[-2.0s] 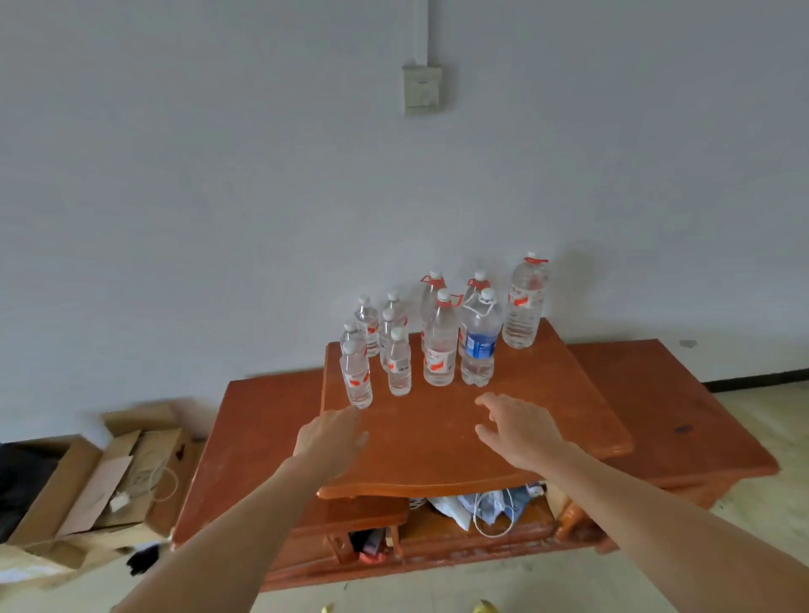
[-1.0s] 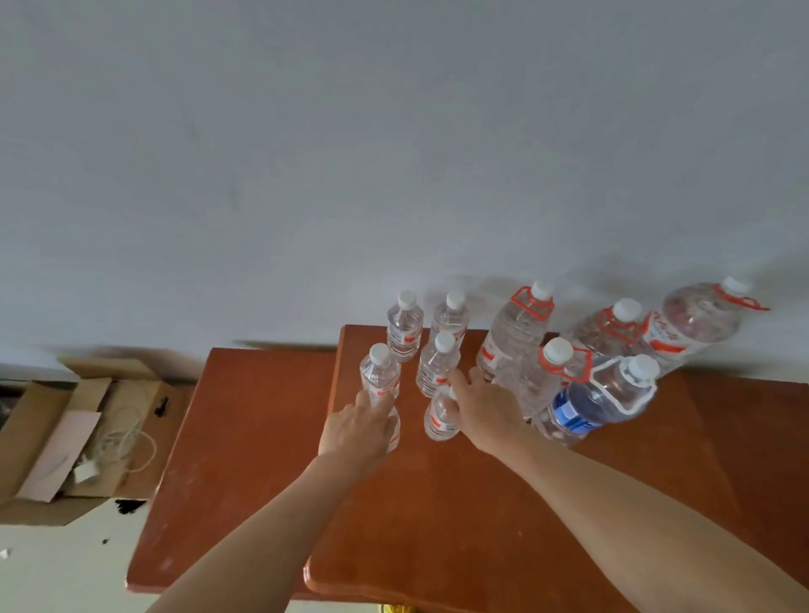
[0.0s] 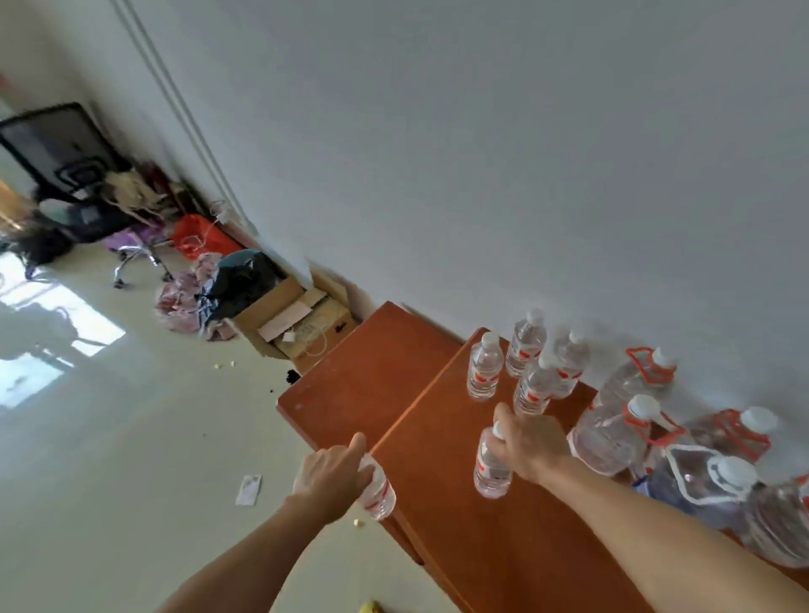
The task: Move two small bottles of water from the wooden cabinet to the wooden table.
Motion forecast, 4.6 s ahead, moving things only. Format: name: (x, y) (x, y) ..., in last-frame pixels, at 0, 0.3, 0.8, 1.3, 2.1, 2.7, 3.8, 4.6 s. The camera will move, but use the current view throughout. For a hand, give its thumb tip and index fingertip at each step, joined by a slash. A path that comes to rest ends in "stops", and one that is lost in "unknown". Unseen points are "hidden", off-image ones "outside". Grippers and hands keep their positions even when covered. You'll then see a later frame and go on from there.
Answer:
small white-capped water bottle: (374, 488) outside outside hidden hidden hidden hidden hidden
small white-capped water bottle: (493, 463) (361, 508) outside outside hidden hidden hidden hidden
left hand: (374, 454)/(364, 442) (191, 594)/(173, 579) outside unknown
right hand: (485, 423)/(499, 419) (335, 488)/(351, 471) outside outside unknown

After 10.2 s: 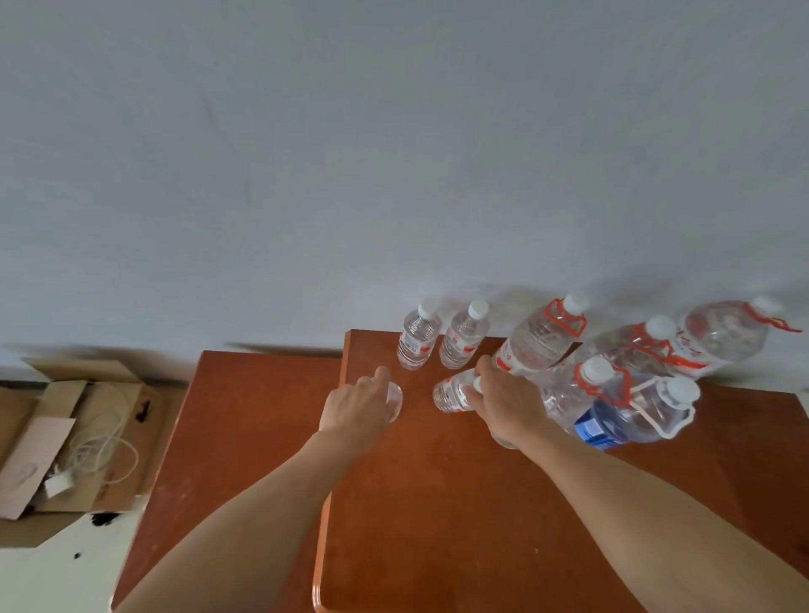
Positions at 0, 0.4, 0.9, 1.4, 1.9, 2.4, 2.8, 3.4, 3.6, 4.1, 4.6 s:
small white-capped water bottle: (391, 401) (354, 517) outside hidden hidden hidden hidden hidden hidden hidden hidden
small white-capped water bottle: (456, 392) (474, 473) outside hidden hidden hidden hidden hidden hidden hidden hidden
left hand: (391, 393)/(381, 381) (358, 495)/(336, 472) outside unknown
right hand: (464, 381)/(480, 369) (463, 448)/(477, 428) outside unknown

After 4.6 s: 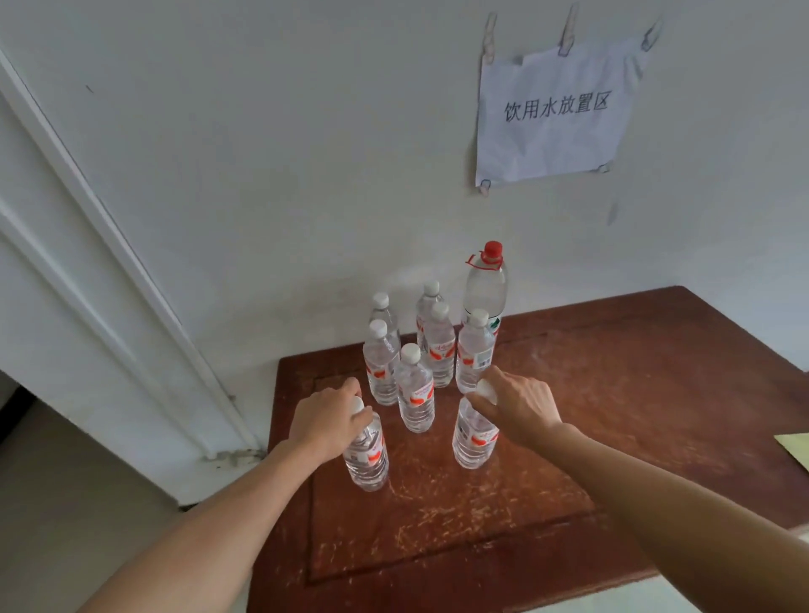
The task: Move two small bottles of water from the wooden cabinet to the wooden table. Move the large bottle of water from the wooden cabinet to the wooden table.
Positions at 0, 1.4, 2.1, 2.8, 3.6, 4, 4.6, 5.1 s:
small white-capped water bottle: (365, 447) (380, 408) stops
small white-capped water bottle: (477, 427) (444, 428) hidden hidden hidden hidden hidden hidden
left hand: (373, 401)/(354, 399) outside unknown
right hand: (469, 387)/(483, 373) (198, 562)/(213, 517) unknown

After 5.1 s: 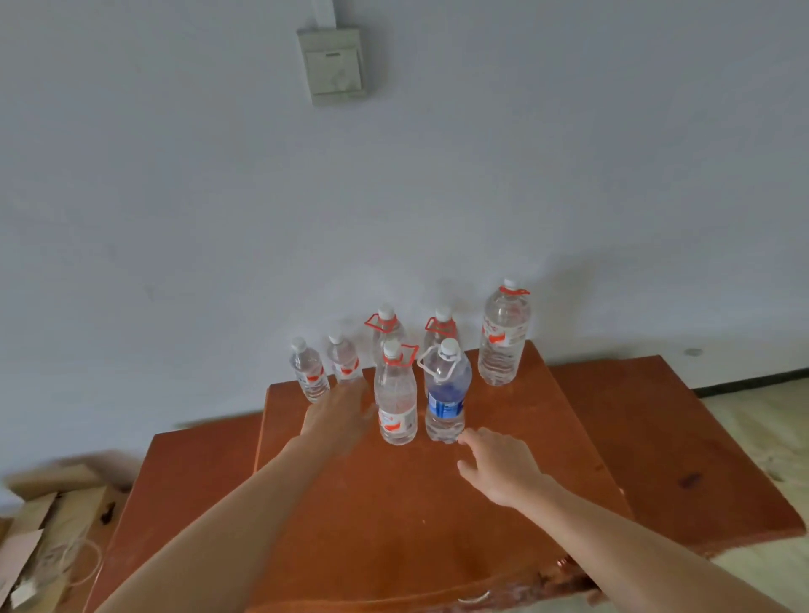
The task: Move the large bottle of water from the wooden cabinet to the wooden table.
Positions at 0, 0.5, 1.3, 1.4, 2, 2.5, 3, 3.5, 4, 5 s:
large water bottle with white cap and red handle: (396, 394) (394, 397) (341, 447) (342, 453) (324, 557) outside hidden hidden hidden hidden
left hand: (376, 399)/(368, 391) (391, 350)/(387, 341) (291, 433)/(291, 458) (287, 450)/(291, 474) (227, 586)/outside outside unknown
right hand: (453, 455)/(456, 434) (435, 422)/(443, 416) (366, 396)/(383, 392) (365, 399)/(378, 392) (333, 483)/(352, 485) outside unknown

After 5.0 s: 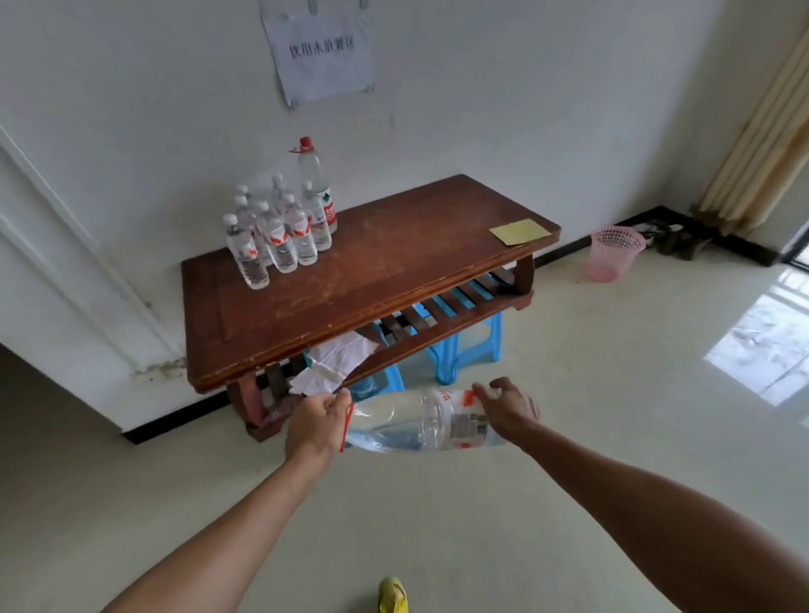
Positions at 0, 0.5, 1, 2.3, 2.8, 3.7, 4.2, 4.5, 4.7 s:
large water bottle with white cap and red handle: (418, 420) (385, 235) (374, 183) (363, 146) (363, 143) hidden hidden hidden hidden
left hand: (344, 389)/(334, 425) (339, 222)/(334, 241) (335, 173)/(339, 194) (357, 124)/(347, 131) (325, 168)/(318, 174) outside unknown
right hand: (476, 381)/(488, 386) (433, 233)/(444, 242) (402, 194)/(409, 204) (373, 189)/(370, 193) (354, 212)/(356, 216) outside unknown

